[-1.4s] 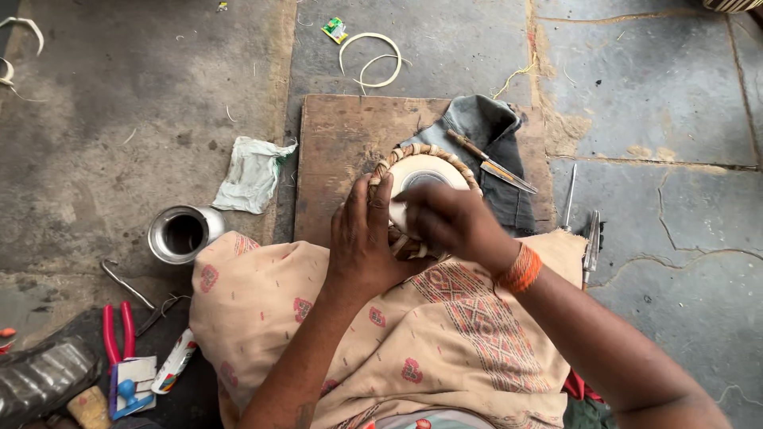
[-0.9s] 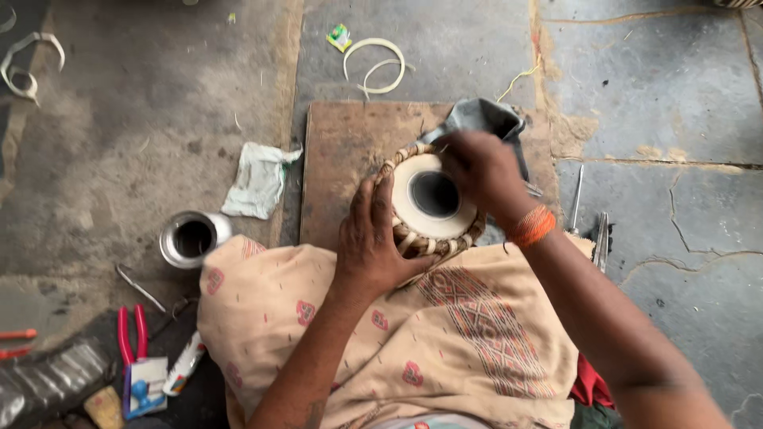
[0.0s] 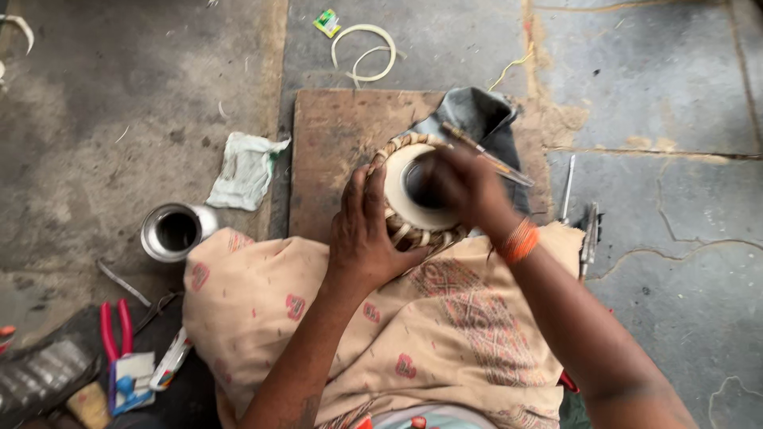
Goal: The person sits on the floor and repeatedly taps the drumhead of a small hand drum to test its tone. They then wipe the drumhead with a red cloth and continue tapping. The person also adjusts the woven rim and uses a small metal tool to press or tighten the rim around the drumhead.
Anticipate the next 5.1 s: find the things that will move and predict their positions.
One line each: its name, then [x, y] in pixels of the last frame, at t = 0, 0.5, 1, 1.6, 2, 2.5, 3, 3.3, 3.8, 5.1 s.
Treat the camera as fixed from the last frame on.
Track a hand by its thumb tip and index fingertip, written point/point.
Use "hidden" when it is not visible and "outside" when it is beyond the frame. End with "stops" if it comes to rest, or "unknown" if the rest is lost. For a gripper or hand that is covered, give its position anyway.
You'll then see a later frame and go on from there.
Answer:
left hand: [428, 247]/[377, 163] [432, 252]/[379, 168] [431, 250]/[378, 167] [430, 252]/[379, 167] [435, 252]/[381, 168] [428, 255]/[378, 171] [431, 253]/[378, 172] [430, 252]/[380, 169] [430, 258]/[378, 176] [430, 259]/[377, 182]
right hand: [436, 164]/[427, 151] [420, 170]/[417, 161] [423, 178]/[419, 170] [424, 186]/[420, 176] [421, 187]/[421, 179] [432, 152]/[430, 146] [418, 185]/[417, 175] [411, 189]/[413, 176] [428, 173]/[428, 168] [416, 203]/[410, 190]

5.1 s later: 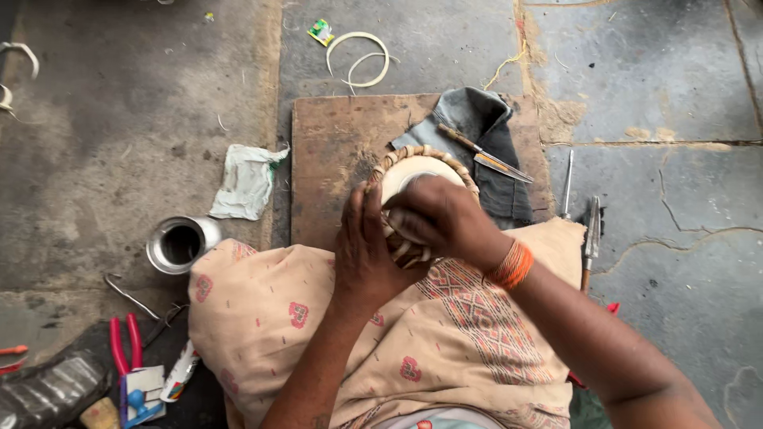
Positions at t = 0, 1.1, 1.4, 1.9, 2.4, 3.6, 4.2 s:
small whitish rubbing piece: [389, 218] [391, 216] [395, 200] hidden hidden hidden hidden
right hand: [413, 206]/[407, 194] [410, 199]/[405, 180] [406, 203]/[403, 186] [404, 195]/[404, 183] [410, 167]/[410, 152] [395, 204]/[390, 188] [401, 167]/[399, 157]

